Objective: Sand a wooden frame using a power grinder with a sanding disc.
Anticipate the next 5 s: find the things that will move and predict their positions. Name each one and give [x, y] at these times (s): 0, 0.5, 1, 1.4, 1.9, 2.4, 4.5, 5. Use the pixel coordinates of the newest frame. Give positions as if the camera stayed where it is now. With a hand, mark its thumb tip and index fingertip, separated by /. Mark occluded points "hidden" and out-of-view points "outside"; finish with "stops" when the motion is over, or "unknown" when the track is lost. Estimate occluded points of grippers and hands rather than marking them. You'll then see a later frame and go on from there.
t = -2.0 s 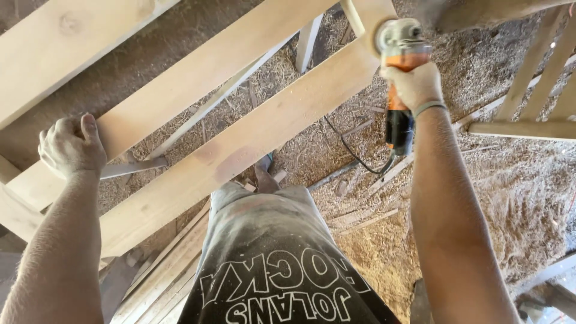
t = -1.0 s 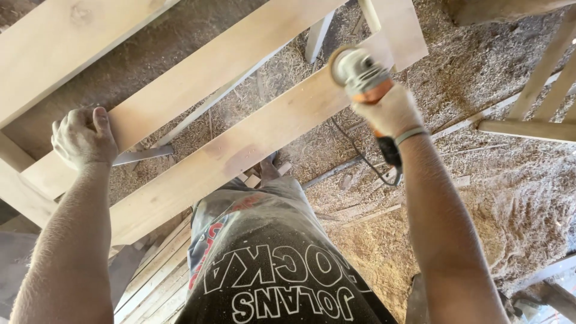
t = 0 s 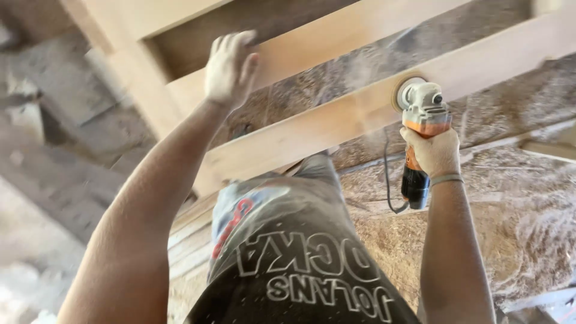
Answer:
orange and black angle grinder with sanding disc: [423, 133] [300, 165] [291, 170] [296, 170] [281, 176] [288, 173] [306, 151] [307, 136]
left hand: [252, 50]/[245, 33] [179, 49]/[168, 31] [182, 42]/[180, 47] [191, 37]/[189, 40] [187, 36]/[191, 26] [191, 34]/[188, 35] [194, 30]/[194, 30] [195, 31]/[183, 11]
right hand: [403, 134]/[414, 127] [284, 169]/[298, 158] [274, 180]/[290, 161] [280, 177]/[297, 164] [270, 186]/[286, 175] [275, 180]/[291, 171] [290, 160]/[306, 147] [290, 142]/[302, 135]

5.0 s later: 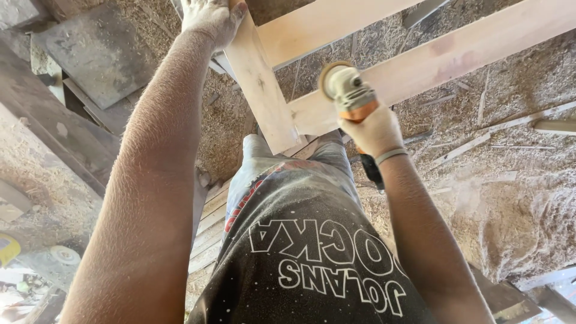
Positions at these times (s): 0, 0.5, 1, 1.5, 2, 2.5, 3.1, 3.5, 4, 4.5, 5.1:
orange and black angle grinder with sanding disc: [358, 111] [311, 143] [375, 138] [338, 150] [379, 150] [434, 124] [446, 108] [374, 136] [355, 131] [446, 110] [356, 143]
right hand: [341, 118]/[352, 110] [302, 154]/[317, 140] [357, 145]/[369, 137] [330, 161]/[343, 149] [365, 158]/[380, 135] [414, 128]/[425, 120] [428, 109]/[435, 104] [360, 140]/[372, 130] [344, 140]/[360, 130] [428, 111]/[441, 105] [342, 151]/[353, 139]

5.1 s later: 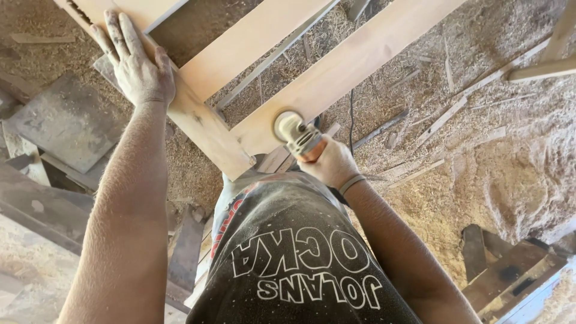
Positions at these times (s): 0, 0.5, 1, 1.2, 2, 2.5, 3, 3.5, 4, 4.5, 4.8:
orange and black angle grinder with sanding disc: [311, 148] [345, 108] [384, 75] [344, 94] [332, 102] [428, 44] [344, 81] [386, 79] [438, 48] [367, 87] [342, 111]
right hand: [299, 159]/[309, 144] [327, 125]/[339, 111] [364, 84]/[374, 74] [328, 106]/[339, 94] [320, 113]/[333, 105] [404, 47]/[418, 39] [329, 94]/[340, 78] [368, 89]/[377, 84] [415, 48]/[427, 41] [350, 98]/[356, 89] [334, 122]/[345, 110]

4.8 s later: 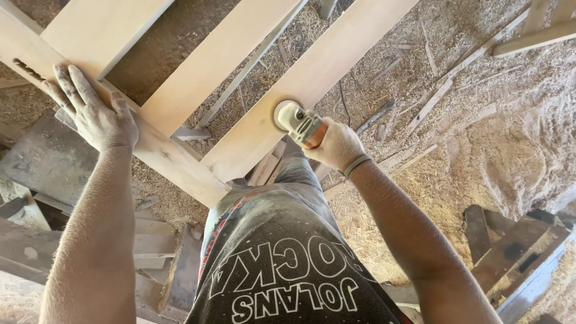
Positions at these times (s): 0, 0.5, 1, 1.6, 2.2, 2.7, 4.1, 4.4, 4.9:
orange and black angle grinder with sanding disc: [313, 134] [406, 76] [345, 128] [271, 153] [362, 77] [429, 5] [347, 74] [396, 24] outside
left hand: [113, 87]/[69, 64] [118, 86]/[76, 65] [112, 95]/[70, 68] [128, 89]/[85, 67] [197, 153]/[191, 149] [171, 157]/[171, 167] [184, 163]/[180, 167] [183, 163]/[180, 165] [179, 162]/[178, 168]
right hand: [306, 146]/[316, 132] [384, 79]/[395, 70] [329, 141]/[338, 131] [268, 170]/[275, 150] [346, 94]/[359, 77] [410, 18]/[431, 4] [340, 91]/[351, 78] [384, 50]/[403, 29] [413, 24]/[434, 6]

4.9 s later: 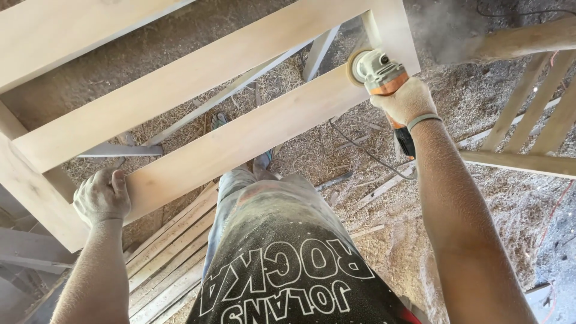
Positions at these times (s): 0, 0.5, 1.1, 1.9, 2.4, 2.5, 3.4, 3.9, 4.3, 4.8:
orange and black angle grinder with sanding disc: [390, 87] [418, 93] [384, 84] [301, 150] [378, 111] [386, 107] [368, 106] [308, 138] [349, 130] [360, 126]
left hand: [120, 170]/[117, 175] [120, 168]/[117, 177] [119, 165]/[118, 175] [122, 167]/[120, 173] [120, 166]/[119, 175] [119, 166]/[119, 176] [110, 162]/[111, 176] [114, 163]/[115, 173] [115, 163]/[115, 174] [123, 162]/[122, 171]
right hand: [372, 102]/[392, 93] [400, 96]/[411, 88] [366, 93]/[376, 83] [298, 161]/[310, 142] [363, 125]/[381, 114] [371, 119]/[388, 108] [350, 116]/[361, 104] [298, 148]/[305, 131] [337, 141]/[352, 132] [343, 137]/[355, 127]

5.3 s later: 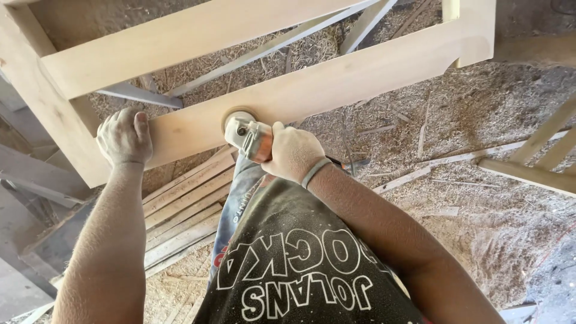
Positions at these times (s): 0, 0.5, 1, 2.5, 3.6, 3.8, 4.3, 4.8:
orange and black angle grinder with sanding disc: [262, 145] [356, 128] [436, 101] [324, 138] [270, 145] [313, 130] [452, 164] [504, 153]
left hand: [143, 107]/[141, 117] [143, 113]/[141, 118] [140, 112]/[139, 125] [139, 118]/[137, 120] [141, 108]/[138, 117] [144, 116]/[138, 119] [265, 130]/[257, 91] [382, 56]/[372, 31]
right hand: [269, 160]/[282, 137] [344, 142]/[361, 127] [414, 107]/[428, 100] [314, 151]/[326, 129] [271, 160]/[287, 138] [307, 140]/[315, 116] [442, 154]/[450, 149] [493, 160]/[495, 155]

